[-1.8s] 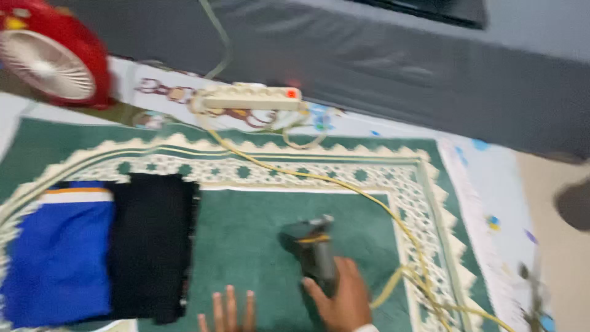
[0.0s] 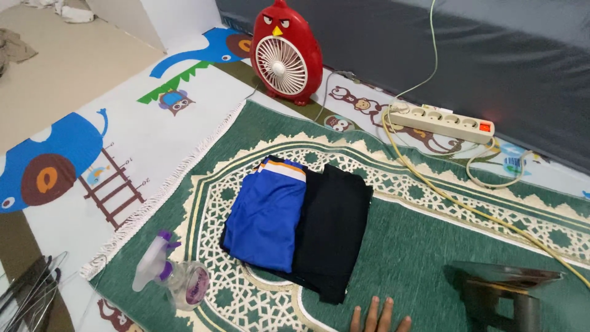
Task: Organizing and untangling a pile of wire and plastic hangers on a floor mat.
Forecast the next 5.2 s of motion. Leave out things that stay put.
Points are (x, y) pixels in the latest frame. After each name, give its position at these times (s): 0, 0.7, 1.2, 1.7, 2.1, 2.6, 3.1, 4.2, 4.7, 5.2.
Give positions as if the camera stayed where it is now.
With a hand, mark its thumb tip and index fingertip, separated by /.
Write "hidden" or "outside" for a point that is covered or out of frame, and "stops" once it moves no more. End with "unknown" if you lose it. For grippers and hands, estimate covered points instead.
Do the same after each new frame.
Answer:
bundle of wire and plastic hangers: (29, 297) (29, 297) (29, 297) (52, 330) outside outside outside (108, 307) (37, 291) outside
left hand: outside/(404, 311) (87, 289)/(82, 287) (100, 307)/(35, 313) (114, 307)/(58, 301) (117, 308)/(71, 320) (133, 309)/outside (150, 318)/(95, 317) (155, 278)/(145, 298) (75, 250)/(70, 261) (54, 150)/(54, 164)

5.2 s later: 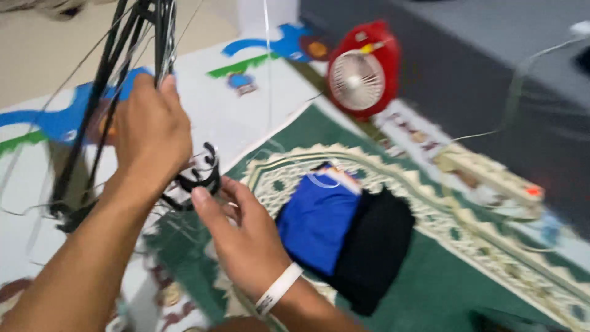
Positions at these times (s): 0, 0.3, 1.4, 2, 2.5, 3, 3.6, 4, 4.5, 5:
black clothes iron: (502, 323) (502, 323) (548, 280) outside outside outside stops
bundle of wire and plastic hangers: (124, 120) (391, 136) (403, 253) (423, 255) (422, 268) (423, 286) (428, 292) (412, 292) (397, 284) (407, 284)
thin wire hanger: hidden (504, 94) (453, 255) (470, 256) (475, 274) (481, 295) (503, 295) outside outside outside
left hand: (175, 81)/(163, 91) (396, 63)/(378, 93) (417, 235)/(399, 245) (435, 228)/(421, 245) (434, 250)/(415, 255) (444, 266)/(424, 268) outside/(424, 321) outside/(407, 323) outside/(382, 313) (412, 328)/(401, 322)
right hand: (203, 198)/(214, 186) (433, 191)/(397, 178) (566, 310)/(573, 317) outside outside outside outside outside outside outside

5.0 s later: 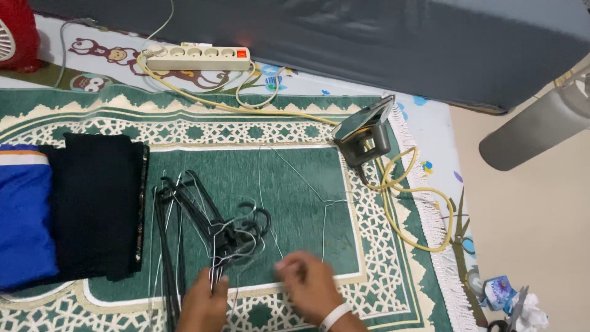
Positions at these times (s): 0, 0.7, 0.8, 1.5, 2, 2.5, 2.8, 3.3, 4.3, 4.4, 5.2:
bundle of wire and plastic hangers: (201, 244) (199, 245) (199, 246) (182, 240) (207, 243) (189, 238) (190, 239) (190, 240) (178, 250) (171, 248) (180, 250)
thin wire hanger: hidden hidden hidden (255, 241) (316, 219) (295, 221) (294, 218) hidden hidden hidden hidden
left hand: (223, 278)/(217, 278) (224, 266)/(231, 269) (223, 267)/(230, 269) (202, 257)/(204, 276) (241, 287)/(221, 284) (210, 280)/(195, 273) (213, 281)/(200, 274) (216, 279)/(201, 268) (217, 269)/(208, 266) (200, 260)/(192, 263) (198, 264)/(201, 258)
right hand: (286, 267)/(288, 264) (256, 280)/(255, 271) (259, 277)/(258, 264) (276, 252)/(269, 254) (349, 225)/(339, 240) (318, 201)/(312, 209) (313, 204)/(320, 206) (295, 230)/(294, 229) (230, 263)/(229, 254) (237, 258)/(235, 252) (201, 264)/(191, 265)

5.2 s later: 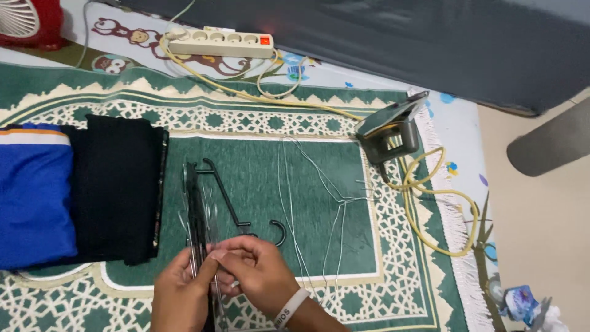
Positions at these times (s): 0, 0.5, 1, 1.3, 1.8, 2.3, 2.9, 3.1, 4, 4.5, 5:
bundle of wire and plastic hangers: (198, 238) (215, 242) (202, 241) (192, 239) (196, 235) (197, 233) (172, 225) (171, 220) (171, 229) (187, 239) (189, 245)
thin wire hanger: hidden hidden (245, 247) (311, 216) hidden hidden hidden hidden hidden hidden hidden
thin wire hanger: hidden hidden hidden hidden hidden hidden (239, 237) (267, 228) (302, 219) hidden hidden
left hand: (215, 253)/(219, 247) (230, 251)/(232, 252) (219, 251)/(220, 246) (207, 248)/(208, 245) (212, 253)/(213, 251) (216, 261)/(219, 257) (192, 246)/(196, 246) (186, 229)/(193, 235) (188, 255)/(192, 256) (205, 268)/(207, 261) (207, 288)/(209, 275)
right hand: (221, 254)/(210, 254) (228, 246)/(225, 249) (266, 236)/(261, 233) (339, 197)/(332, 195) (335, 212)/(334, 217) (227, 267)/(224, 256) (251, 243)/(250, 244) (278, 223)/(277, 236) (338, 207)/(344, 219) (218, 262)/(226, 252) (205, 268)/(214, 262)

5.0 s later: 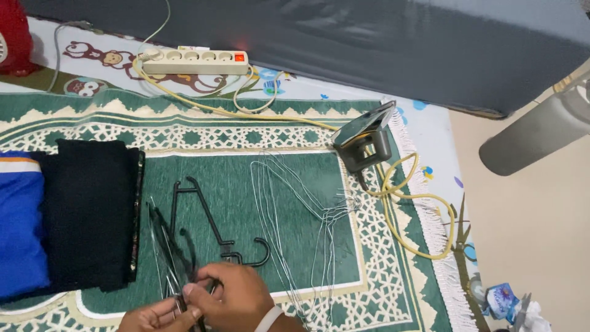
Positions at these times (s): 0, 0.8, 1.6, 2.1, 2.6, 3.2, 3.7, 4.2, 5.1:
bundle of wire and plastic hangers: (173, 266) (121, 261) (106, 253) (161, 271) hidden hidden hidden hidden hidden
thin wire hanger: hidden hidden hidden hidden hidden hidden hidden (82, 230) (87, 250)
thin wire hanger: hidden hidden hidden hidden hidden (143, 253) (156, 252) (62, 245) (55, 277)
black plastic hanger: (210, 249) (210, 249) (210, 249) (210, 249) (210, 249) (210, 249) (210, 249) (205, 246) (203, 266)
black plastic hanger: (186, 272) (228, 249) (197, 266) (185, 260) (185, 260) (185, 260) (185, 260) (194, 261) (201, 269)
black plastic hanger: hidden hidden hidden hidden (203, 244) (195, 262) (198, 262) (202, 259) (206, 267)
left hand: (194, 309)/(196, 295) (141, 313)/(144, 311) (126, 321)/(133, 305) (46, 302)/(59, 287) unknown
right hand: (189, 291)/(199, 283) (260, 246)/(247, 252) (227, 268)/(232, 288) (164, 294)/(179, 292) (230, 247)/(232, 255) (218, 270)/(222, 281) (226, 277)/(227, 278) (233, 271)/(233, 275) (206, 294)/(220, 304)

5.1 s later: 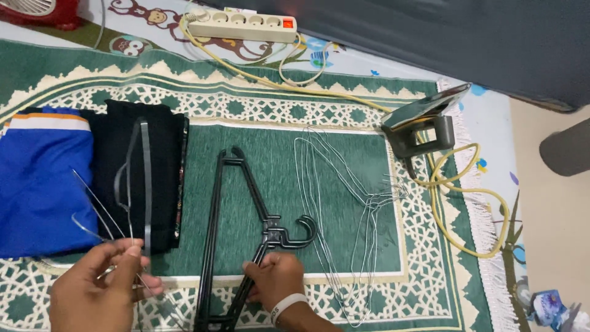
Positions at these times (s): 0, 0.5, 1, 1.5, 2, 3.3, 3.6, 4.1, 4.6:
thin wire hanger: (138, 212) (149, 211) (153, 210) (247, 216) (340, 212) hidden hidden hidden hidden
thin wire hanger: (111, 235) (115, 233) (118, 232) (209, 239) (234, 239) (344, 212) hidden hidden hidden
black plastic hanger: (243, 238) (241, 231) (230, 205) (228, 198) stops
black plastic hanger: (242, 240) (240, 233) (229, 207) (226, 199) stops
black plastic hanger: (243, 238) (241, 232) (231, 206) (228, 198) stops
left hand: (136, 249)/(140, 245) (143, 250)/(144, 247) (144, 257)/(147, 252) (227, 280)/(227, 261) (267, 263)/(266, 258) (318, 242)/(292, 225) (328, 235)/(298, 231) (324, 238)/(303, 237) (321, 251)/(329, 276)
right hand: (245, 264)/(258, 275) (242, 263)/(250, 274) (231, 230)/(244, 241) (236, 244)/(236, 233) (381, 201)/(368, 205) (395, 206)/(381, 205) (364, 216)/(373, 227) (362, 223)/(362, 232) (359, 216)/(354, 228)

